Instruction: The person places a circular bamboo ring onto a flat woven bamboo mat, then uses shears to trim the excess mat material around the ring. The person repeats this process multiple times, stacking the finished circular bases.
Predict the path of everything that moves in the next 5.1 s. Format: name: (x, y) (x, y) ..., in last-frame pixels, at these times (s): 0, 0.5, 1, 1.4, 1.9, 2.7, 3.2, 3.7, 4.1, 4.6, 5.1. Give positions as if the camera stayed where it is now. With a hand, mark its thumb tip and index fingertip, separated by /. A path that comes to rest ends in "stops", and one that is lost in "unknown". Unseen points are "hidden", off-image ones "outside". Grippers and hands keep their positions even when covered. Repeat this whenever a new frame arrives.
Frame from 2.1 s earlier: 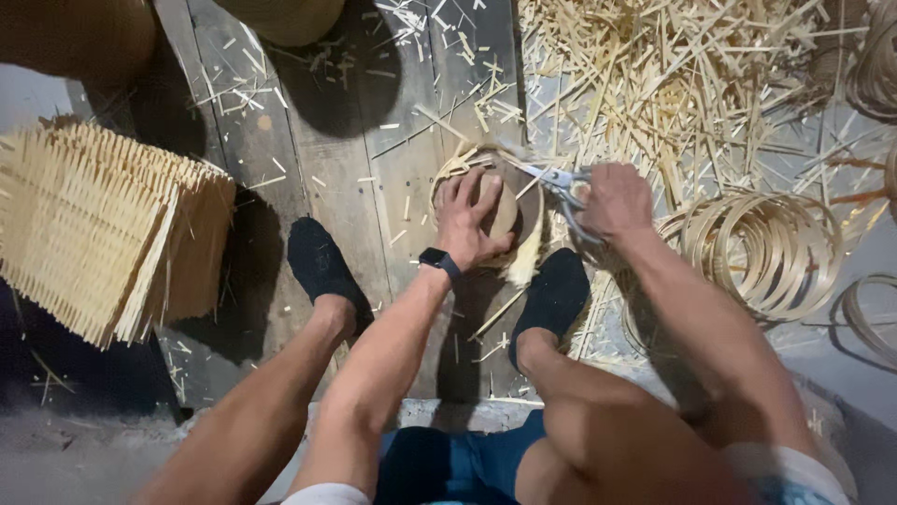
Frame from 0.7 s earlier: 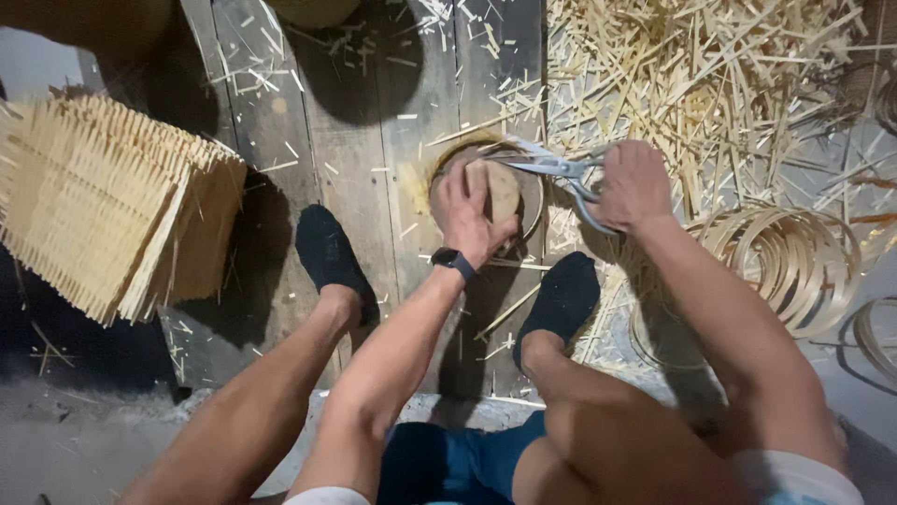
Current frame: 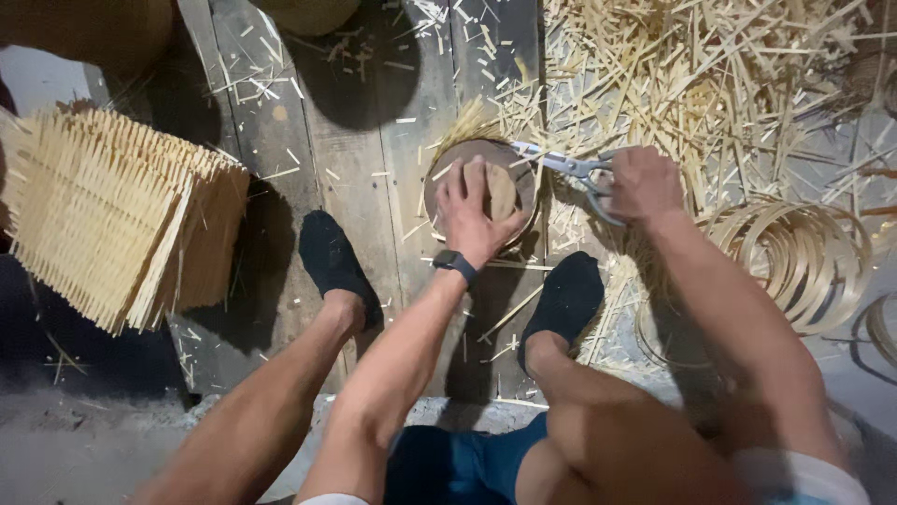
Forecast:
metal shears: (576, 168) (565, 162) (558, 161) (677, 127) (666, 121) stops
round wooden mold with knob: (486, 192) (491, 193) (497, 201) (490, 201) (498, 210) (507, 195) (507, 192) (585, 206) (646, 191) (640, 191) (636, 181)
round woven bamboo base: (485, 198) (488, 197) (494, 204) (490, 202) (497, 211) (509, 198) (501, 195) (472, 190) (454, 184) outside hidden
left hand: (519, 220)/(483, 156) (521, 224)/(504, 158) (497, 251)/(526, 187) (478, 149)/(467, 136) (513, 146)/(505, 146) (460, 224)/(471, 224) (458, 225)/(458, 211) (418, 151)/(426, 159) (496, 236)/(488, 201) outside outside
right hand: (589, 178)/(612, 176) (584, 181)/(609, 158) (597, 184)/(602, 159) (648, 159)/(673, 147) (551, 197)/(560, 212) (548, 227)/(549, 232) (537, 219)/(568, 189) (620, 217)/(594, 174) (613, 201)/(674, 156) (609, 207)/(671, 157) (600, 205)/(666, 158)

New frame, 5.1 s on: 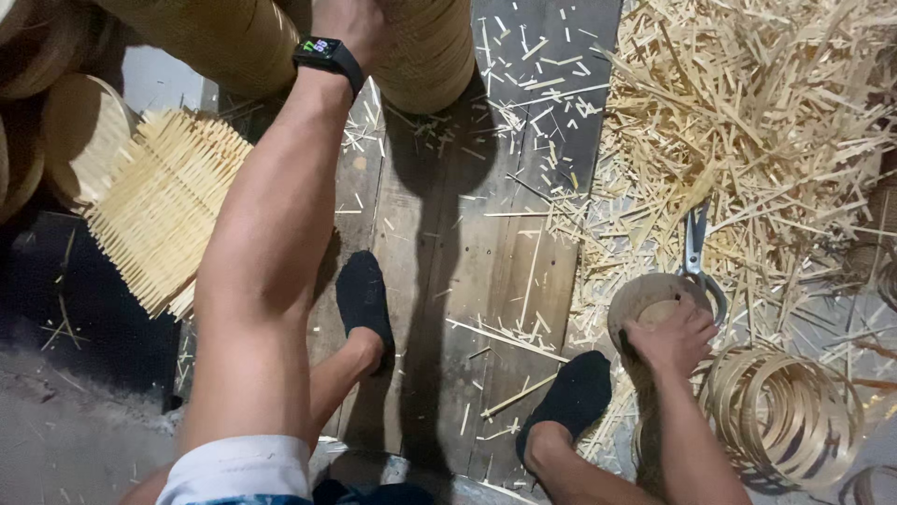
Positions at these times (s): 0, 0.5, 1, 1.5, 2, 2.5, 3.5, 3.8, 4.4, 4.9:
round wooden mold with knob: (657, 311) (590, 283) (559, 285) (521, 266) (521, 266) (521, 266) hidden hidden hidden hidden
square woven bamboo mat: (161, 208) (161, 208) (207, 193) (213, 200) (184, 188) (204, 201) (477, 256) (537, 283) (542, 289) (548, 297)
left hand: (370, 7)/(371, 9) (342, 136)/(314, 70) (229, 204)/(229, 191) (277, 262)/(235, 218) (177, 194)/(170, 188) (255, 264)/(220, 213) (447, 309)/(462, 288) (489, 305)/(473, 278) (464, 278)/(456, 265) (408, 239)/(396, 223)
right hand: (621, 324)/(686, 298) (617, 291)/(598, 278) (597, 313)/(587, 311) (562, 321)/(556, 315) (567, 318)/(559, 318) (569, 317)/(562, 316) (612, 296)/(576, 296) (577, 297)/(582, 292) (636, 319)/(663, 308) (766, 458)/(772, 453)

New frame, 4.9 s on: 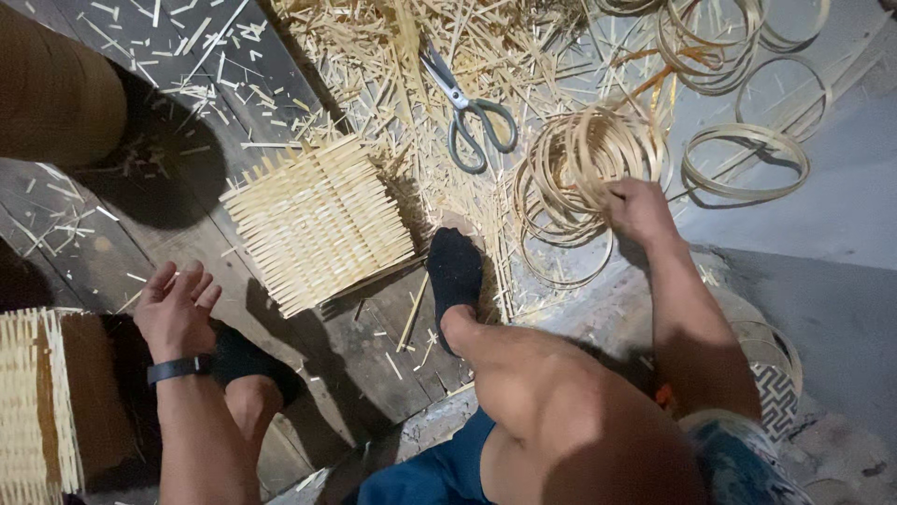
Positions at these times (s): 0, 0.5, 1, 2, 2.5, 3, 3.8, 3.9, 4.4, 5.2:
bamboo ring: (596, 161) (598, 104) (526, 180) (421, 303) (288, 194) (320, 231) (317, 202) (312, 198) (351, 214) (357, 210)
thin bamboo ring: hidden hidden (700, 41) (530, 83) stops
left hand: (191, 272)/(171, 266) (302, 214)/(278, 196) (480, 162)/(490, 150) (247, 177)/(305, 245) (169, 221)/(204, 203) (225, 198)/(236, 225) (225, 217)/(250, 241) (223, 213)/(250, 227) (296, 236)/(289, 229) (306, 234)/(295, 231)
right hand: (600, 199)/(602, 192) (589, 131)/(599, 121) (707, 70)/(686, 86) (315, 245)/(341, 230) (362, 110)/(342, 131) (362, 137)/(383, 185) (385, 125)/(399, 169) (378, 143)/(381, 149) (397, 179)/(398, 169) (401, 178)/(404, 168)

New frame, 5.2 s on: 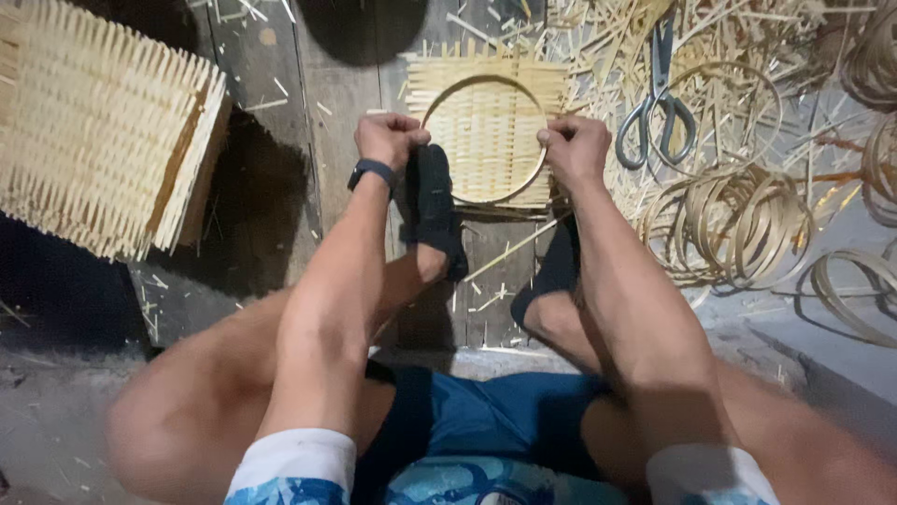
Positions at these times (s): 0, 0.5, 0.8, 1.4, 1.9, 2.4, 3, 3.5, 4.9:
metal shears: (657, 93) (657, 93) (657, 93) (657, 93) (657, 93) (657, 93) (641, 117) (567, 132) (580, 118)
round wooden mold with knob: hidden hidden hidden hidden hidden (473, 123) (499, 126) (492, 135) (495, 137)
square woven bamboo mat: (485, 133) (485, 133) (487, 83) (449, 47) (486, 80) (509, 121) (534, 88) (517, 107) (526, 101)
bamboo ring: (484, 140) (485, 137) (489, 124) (473, 119) (481, 125) (474, 130) (497, 132) (492, 141) (494, 140)
left hand: (424, 136)/(415, 128) (425, 134)/(418, 127) (476, 72)/(474, 58) (467, 58)/(469, 60) (490, 90)/(482, 74) (469, 201)/(480, 170) (519, 171)/(514, 88) (523, 170)/(486, 100) (507, 188)/(513, 104)
right hand: (544, 133)/(551, 126) (543, 127)/(549, 121) (451, 193)/(461, 146) (482, 60)/(479, 48) (596, 10)/(577, 12) (631, 169)/(627, 152) (614, 173)/(616, 174) (578, 165)/(601, 139) (589, 134)/(607, 125)

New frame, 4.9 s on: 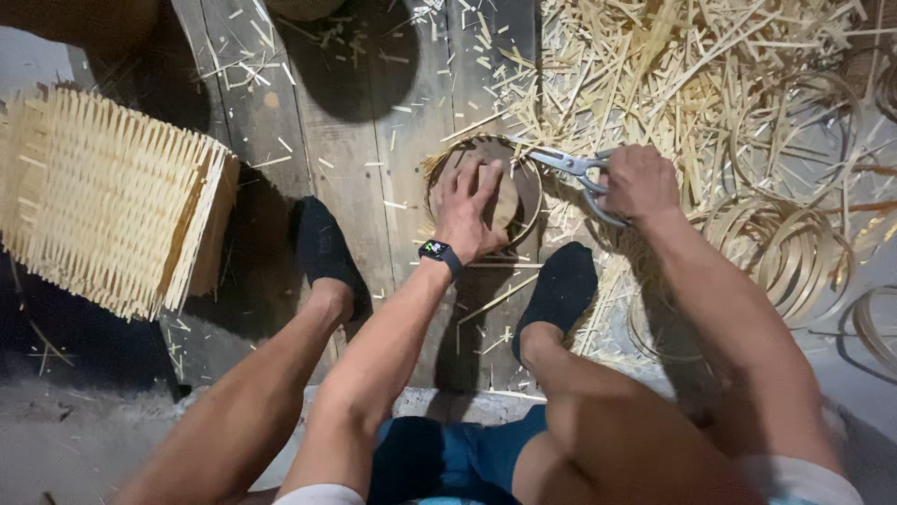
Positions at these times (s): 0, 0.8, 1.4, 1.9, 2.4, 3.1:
metal shears: (576, 167) (564, 164) (559, 166) (568, 167) (560, 167) (558, 174)
left hand: (502, 240)/(500, 163) (494, 233)/(498, 164) (501, 229)/(488, 160) (505, 219)/(477, 152) (489, 238)/(502, 169) (482, 253)/(510, 180)
right hand: (589, 179)/(608, 169) (584, 186)/(606, 168) (586, 190)/(608, 172) (593, 188)/(597, 164) (583, 189)/(607, 173) (583, 195)/(586, 177)

